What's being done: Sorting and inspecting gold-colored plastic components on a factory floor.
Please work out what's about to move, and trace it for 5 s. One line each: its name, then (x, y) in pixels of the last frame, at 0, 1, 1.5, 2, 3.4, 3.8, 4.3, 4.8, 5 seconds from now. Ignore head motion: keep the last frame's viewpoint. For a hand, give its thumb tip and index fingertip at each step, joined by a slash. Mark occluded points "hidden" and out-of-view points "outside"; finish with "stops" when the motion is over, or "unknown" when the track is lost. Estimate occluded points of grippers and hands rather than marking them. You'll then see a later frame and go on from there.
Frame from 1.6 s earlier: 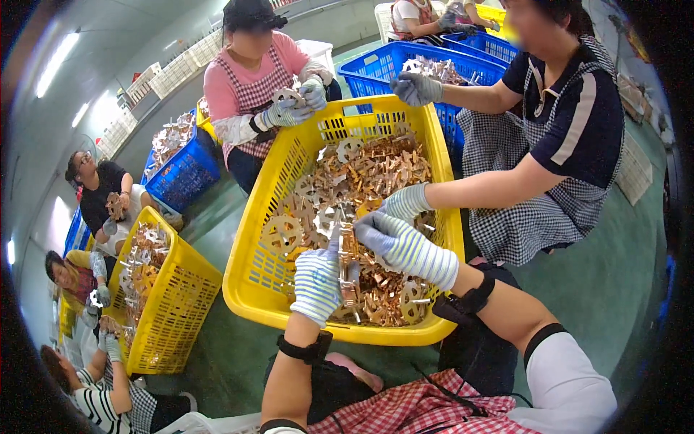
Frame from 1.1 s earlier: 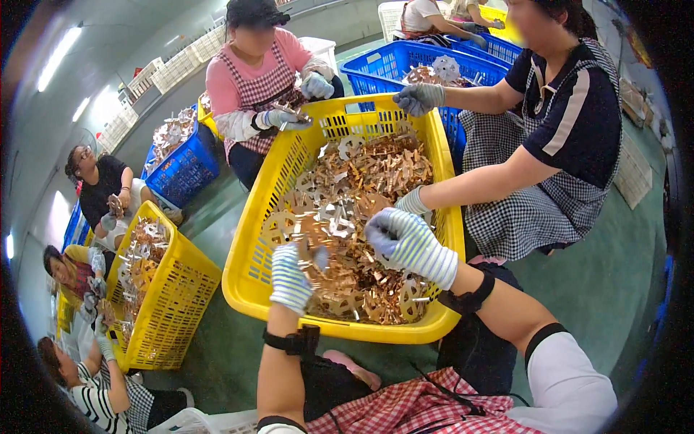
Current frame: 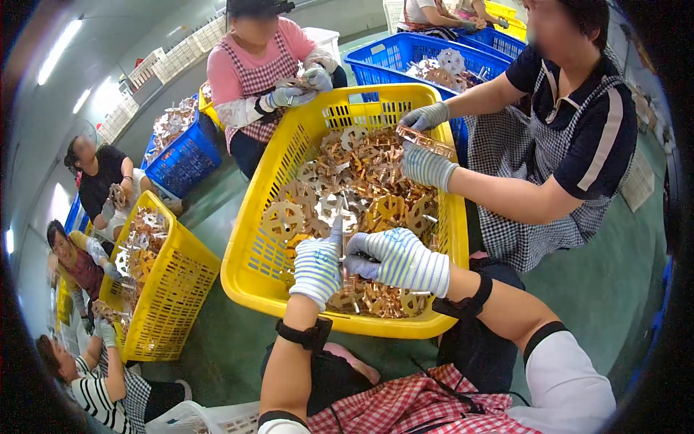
gold plastic disc component: (344, 245) (337, 264) (340, 235) (353, 252) (331, 242) (348, 260) (335, 260) hidden hidden
left hand: (338, 267)/(334, 214) (336, 267)/(339, 241) (351, 271)/(361, 251) (361, 257)/(351, 232) (317, 231)/(337, 228) (347, 271)/(343, 248) (335, 267)/(326, 258) (330, 249)/(333, 256) (302, 236)/(311, 244)
right hand: (351, 264)/(352, 254) (373, 268)/(351, 220) (362, 242)/(370, 210) (370, 214)/(368, 215) (384, 228)/(389, 228) (352, 241)/(350, 246) (362, 256)/(360, 253) (336, 254)/(342, 264) (356, 244)/(360, 245)

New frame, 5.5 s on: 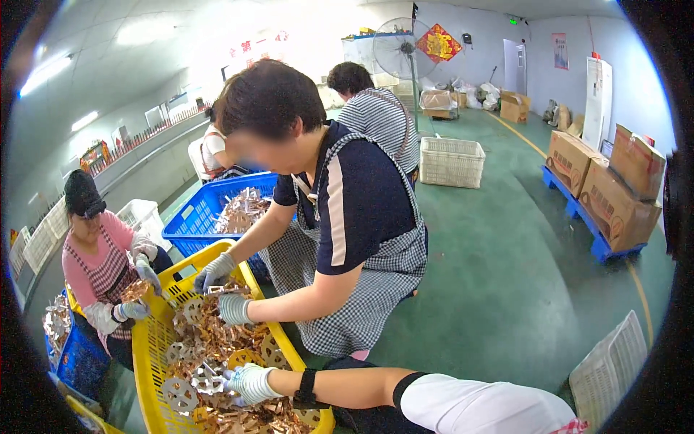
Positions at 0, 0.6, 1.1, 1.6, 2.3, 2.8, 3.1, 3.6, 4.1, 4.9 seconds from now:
gold plastic disc component: hidden hidden hidden hidden (204, 381) (211, 381) (209, 392) (217, 402) stops
right hand: (242, 402)/(228, 386) (241, 392)/(243, 382) (242, 391)/(239, 378) (243, 369)/(239, 363) (219, 375)/(205, 368) (220, 362)/(218, 365) (225, 377)/(223, 380) (207, 384)/(203, 378) (212, 389)/(221, 386) (208, 394)/(212, 398)

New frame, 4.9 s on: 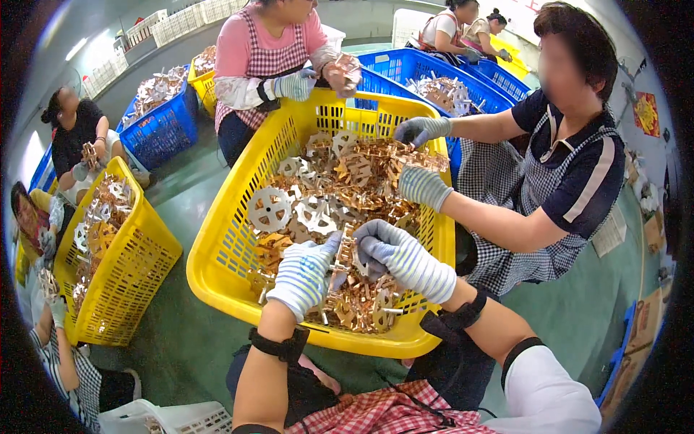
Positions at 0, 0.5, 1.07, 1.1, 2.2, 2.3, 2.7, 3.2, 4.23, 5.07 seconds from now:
gold plastic disc component: (345, 260) (341, 268) (339, 269) (338, 270) (327, 265) (298, 254) (339, 275) (342, 262) (345, 283) (302, 268)
left hand: (339, 273)/(335, 232) (335, 281)/(334, 246) (331, 283)/(332, 250) (332, 283)/(334, 250) (319, 271)/(316, 248) (299, 259)/(293, 248) (329, 283)/(334, 263) (353, 287)/(354, 265) (335, 288)/(338, 266) (308, 267)/(309, 249)
right hand: (363, 243)/(356, 249) (357, 257)/(362, 257) (342, 280)/(347, 272) (342, 281)/(348, 274) (346, 296)/(350, 299) (366, 289)/(364, 283) (353, 297)/(339, 233) (359, 260)/(353, 244) (363, 246)/(369, 254) (361, 252)/(360, 263)

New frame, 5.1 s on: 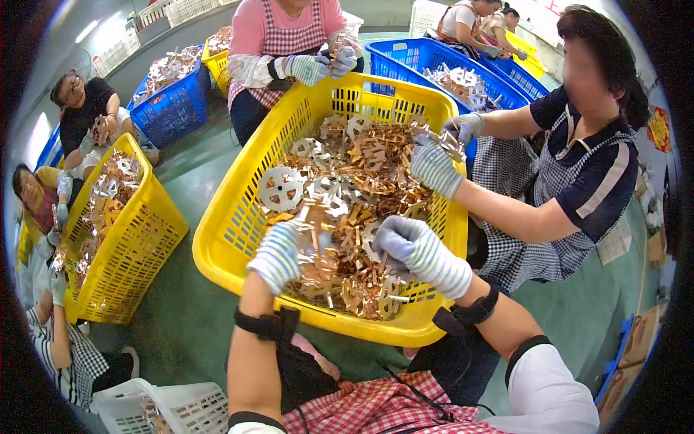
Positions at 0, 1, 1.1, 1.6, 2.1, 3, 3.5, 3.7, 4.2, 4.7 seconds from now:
gold plastic disc component: (317, 247) (337, 260) (343, 260) (300, 258) hidden hidden hidden hidden hidden hidden
gold plastic disc component: hidden hidden hidden hidden hidden (298, 268) (350, 232) (360, 218) (354, 232) (358, 243)
left hand: (323, 246)/(325, 228) (333, 262)/(333, 224) (336, 263)/(335, 225) (292, 258)/(288, 237) (125, 384)/(129, 366) (298, 247)/(286, 240) (325, 238)/(316, 218) (347, 220)/(344, 208) (341, 249)/(351, 236) (336, 231)/(349, 221)
right hand: (380, 233)/(378, 244) (354, 272)/(345, 261) (352, 277)/(347, 263) (374, 273)/(371, 264) (387, 246)/(383, 234) (380, 254)/(381, 244) (386, 236)/(384, 213) (382, 219)/(375, 198) (379, 210)/(373, 210) (386, 213)/(385, 216)

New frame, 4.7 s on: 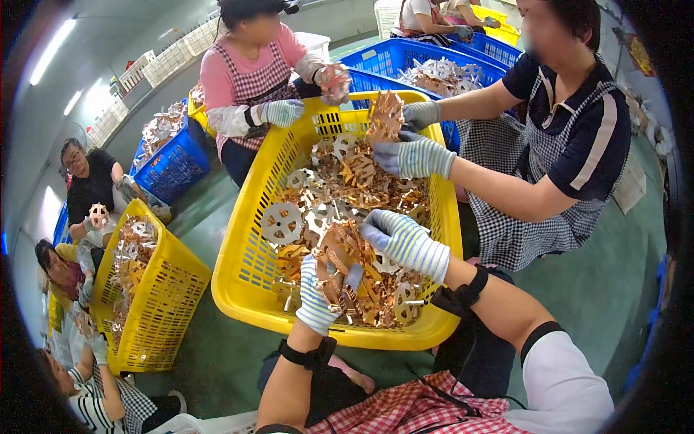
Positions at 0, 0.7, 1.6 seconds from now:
left hand: (324, 258)/(336, 245) (342, 266)/(346, 254) (332, 264)/(332, 257)

